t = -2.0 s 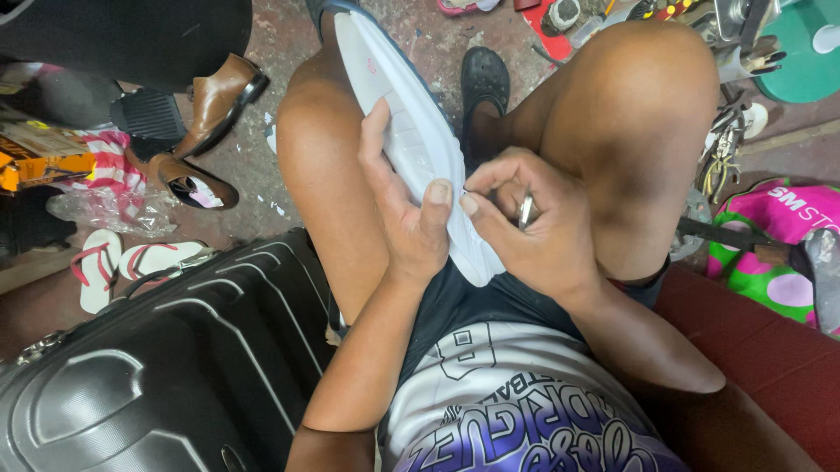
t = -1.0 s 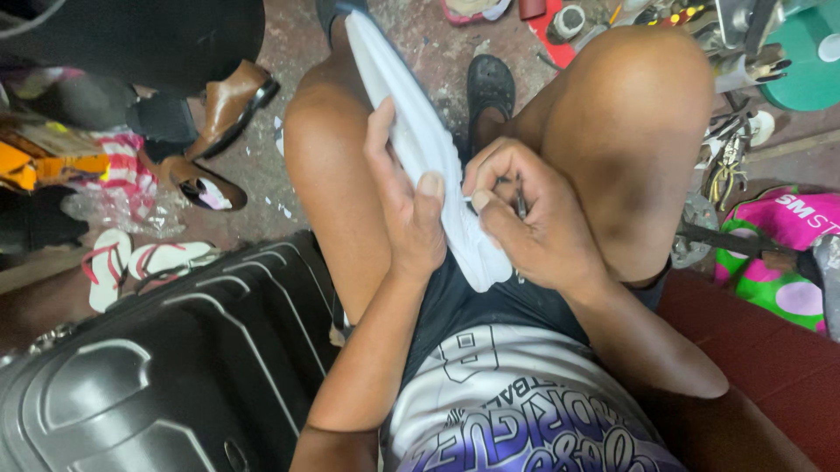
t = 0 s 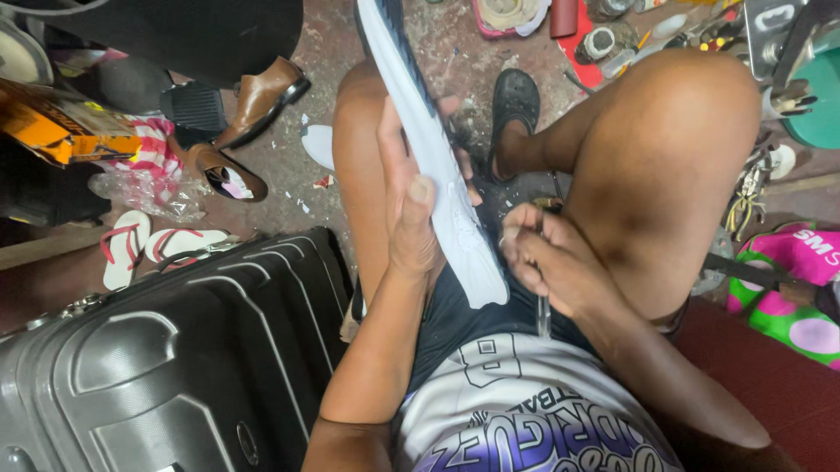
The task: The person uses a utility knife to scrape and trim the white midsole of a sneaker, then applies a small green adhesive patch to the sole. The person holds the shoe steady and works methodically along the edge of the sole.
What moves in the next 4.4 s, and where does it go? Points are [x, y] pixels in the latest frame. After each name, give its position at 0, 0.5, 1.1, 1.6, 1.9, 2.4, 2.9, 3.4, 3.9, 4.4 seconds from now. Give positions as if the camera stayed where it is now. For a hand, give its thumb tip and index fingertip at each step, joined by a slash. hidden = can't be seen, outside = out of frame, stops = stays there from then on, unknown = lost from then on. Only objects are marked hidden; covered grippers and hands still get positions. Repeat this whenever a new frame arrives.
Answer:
white and blue sneaker sole: [433, 147] [374, 125] [354, 123] [356, 125] [359, 121] [362, 131] [358, 132] [358, 132] [366, 136] [368, 131]
metal utility knife: [542, 282] [538, 279] [480, 235] [483, 241] [484, 246] [478, 247] [474, 247] [508, 247] [466, 200] [466, 202]
left hand: [425, 173]/[400, 83] [381, 171]/[329, 82] [385, 176]/[314, 91] [384, 175]/[318, 94] [389, 169]/[319, 95] [388, 173]/[319, 100] [387, 173]/[315, 101] [358, 173]/[310, 86] [352, 177]/[327, 81] [360, 176]/[328, 80]
right hand: [513, 235]/[513, 234] [537, 253]/[524, 250] [466, 239]/[477, 214] [458, 231]/[467, 211] [459, 234]/[468, 216] [458, 238]/[470, 227] [458, 243]/[469, 230] [479, 243]/[486, 218] [440, 202]/[457, 188] [438, 203]/[465, 198]

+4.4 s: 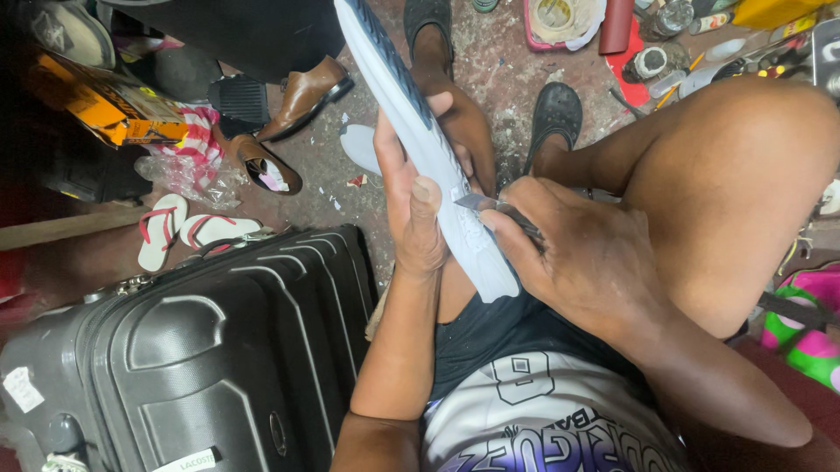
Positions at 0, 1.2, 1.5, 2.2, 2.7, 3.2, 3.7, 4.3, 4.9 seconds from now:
metal utility knife: [517, 219] [518, 220] [517, 227] [517, 223] [518, 226] [516, 226] [520, 231] [542, 212] [555, 235]
left hand: [422, 187]/[390, 89] [428, 188]/[390, 92] [424, 187]/[384, 89] [421, 190]/[388, 87] [420, 188]/[387, 85] [423, 190]/[387, 86] [424, 193]/[389, 89] [424, 189]/[399, 90] [444, 194]/[418, 85]
right hand: [489, 218]/[515, 214] [489, 223]/[511, 206] [489, 227]/[509, 219] [487, 224]/[507, 209] [489, 226]/[508, 212] [489, 224]/[506, 209] [492, 228]/[511, 224] [507, 226]/[522, 198] [513, 290]/[526, 215]

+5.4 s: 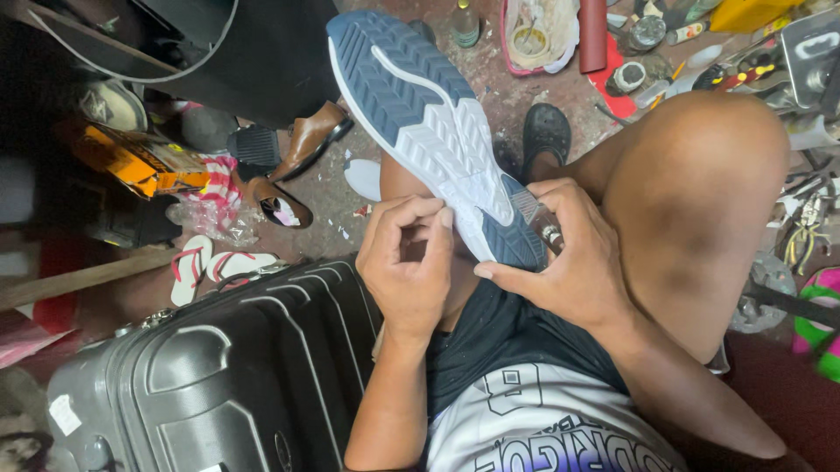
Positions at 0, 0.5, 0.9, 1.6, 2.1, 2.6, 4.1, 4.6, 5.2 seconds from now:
white and blue sneaker sole: [433, 138] [420, 147] [426, 149] [444, 137] [448, 132] [445, 139] [486, 120] [490, 117] [494, 114]
metal utility knife: [545, 229] [517, 228] [517, 227] [523, 223] [534, 222] [533, 234] [562, 218] [562, 228] [565, 224]
left hand: [443, 216]/[434, 206] [428, 205]/[415, 205] [435, 207]/[425, 205] [424, 207]/[420, 210] [424, 194]/[435, 201] [457, 198]/[452, 189] [484, 158]/[463, 81] [494, 176]/[458, 82] [497, 173]/[463, 86]
right hand: [481, 270]/[530, 198] [465, 261]/[514, 210] [467, 260]/[512, 209] [475, 262]/[515, 208] [496, 259]/[520, 222] [496, 270]/[507, 223] [575, 213]/[558, 201] [536, 222]/[547, 205] [536, 210]/[548, 195]

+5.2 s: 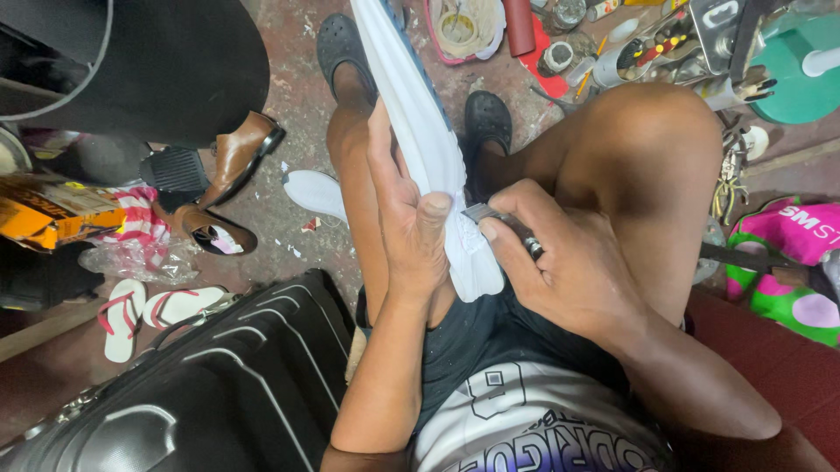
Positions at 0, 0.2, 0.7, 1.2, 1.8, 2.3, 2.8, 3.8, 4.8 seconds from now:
white and blue sneaker sole: [427, 135] [426, 139] [426, 140] [432, 145] [429, 150] [434, 147] [433, 148] [437, 150] [445, 156]
metal utility knife: [521, 236] [520, 235] [513, 236] [513, 246] [515, 248] [514, 251] [515, 252] [511, 255] [513, 259]
left hand: [440, 207]/[389, 103] [436, 206]/[391, 104] [438, 199]/[389, 106] [448, 205]/[394, 108] [443, 210]/[384, 116] [450, 207]/[389, 116] [445, 207]/[387, 115] [450, 208]/[398, 114] [451, 213]/[404, 119]
right hand: [489, 226]/[499, 208] [486, 222]/[495, 204] [485, 229]/[494, 217] [485, 240]/[498, 230] [488, 244]/[497, 231] [488, 249]/[500, 238] [489, 251]/[502, 239] stops

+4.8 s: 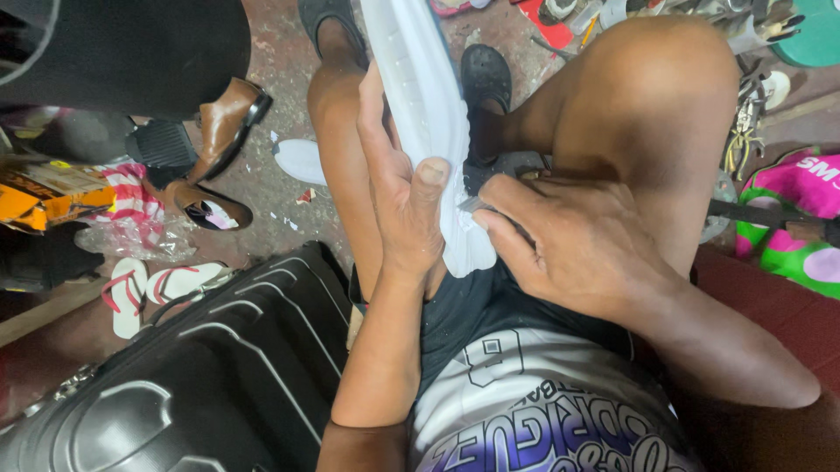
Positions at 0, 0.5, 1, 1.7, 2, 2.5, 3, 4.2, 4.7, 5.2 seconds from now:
white and blue sneaker sole: [430, 111] [422, 114] [434, 113] [437, 113] [446, 110] [438, 114] [437, 117] [443, 114] [453, 112] [428, 98]
metal utility knife: [509, 223] [520, 222] [512, 237] [519, 229] [518, 237] [513, 221] [509, 240] [515, 210] [514, 242] [560, 204]
left hand: [437, 173]/[386, 73] [429, 175]/[381, 73] [440, 173]/[382, 73] [443, 169]/[387, 69] [448, 172]/[391, 69] [443, 175]/[391, 71] [430, 179]/[395, 73] [435, 177]/[408, 76] [447, 173]/[414, 73] [385, 149]/[454, 84]
right hand: [482, 220]/[497, 206] [488, 225]/[499, 209] [486, 238]/[499, 223] [487, 229]/[500, 212] [489, 232]/[502, 215] [486, 220]/[499, 205] [484, 235]/[494, 218] [485, 208]/[497, 192] [487, 234]/[494, 217] [530, 198]/[524, 186]

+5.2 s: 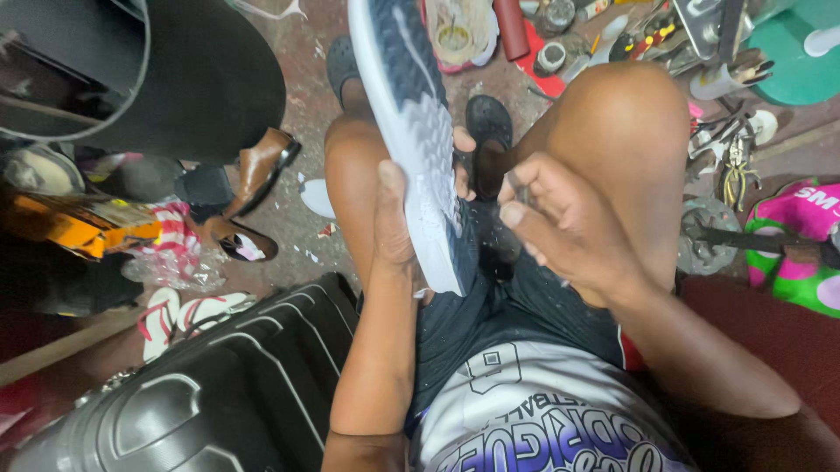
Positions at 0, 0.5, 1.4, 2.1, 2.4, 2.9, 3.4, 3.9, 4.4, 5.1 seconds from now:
white and blue sneaker sole: [417, 131] [443, 81] [711, 143] [711, 129] [690, 84] [649, 94] [680, 9] outside [549, 23] [523, 52]
metal utility knife: [532, 216] [546, 240] [636, 222] [670, 208] [639, 183] [625, 151] [612, 149] [612, 188] [601, 214] [596, 218]
small green patch: hidden hidden [361, 146] [361, 146] [361, 146] [361, 146] [369, 155] [412, 91] [491, 122] [499, 136]
left hand: [381, 168]/[440, 121] [467, 206]/[462, 120] [260, 234]/[274, 235] [364, 206]/[364, 204] [350, 203]/[352, 203] [343, 146]/[337, 145] [373, 144]/[357, 141] [394, 95]/[393, 75] [469, 129]/[473, 101] [478, 138]/[487, 109]
right hand: [505, 211]/[502, 203] [514, 210]/[515, 178] [746, 141]/[700, 152] [706, 151]/[708, 147] [672, 110]/[684, 103] [631, 105]/[653, 88] [626, 99]/[663, 74] [615, 123]/[649, 85] [566, 179]/[576, 134] [557, 199]/[564, 151]

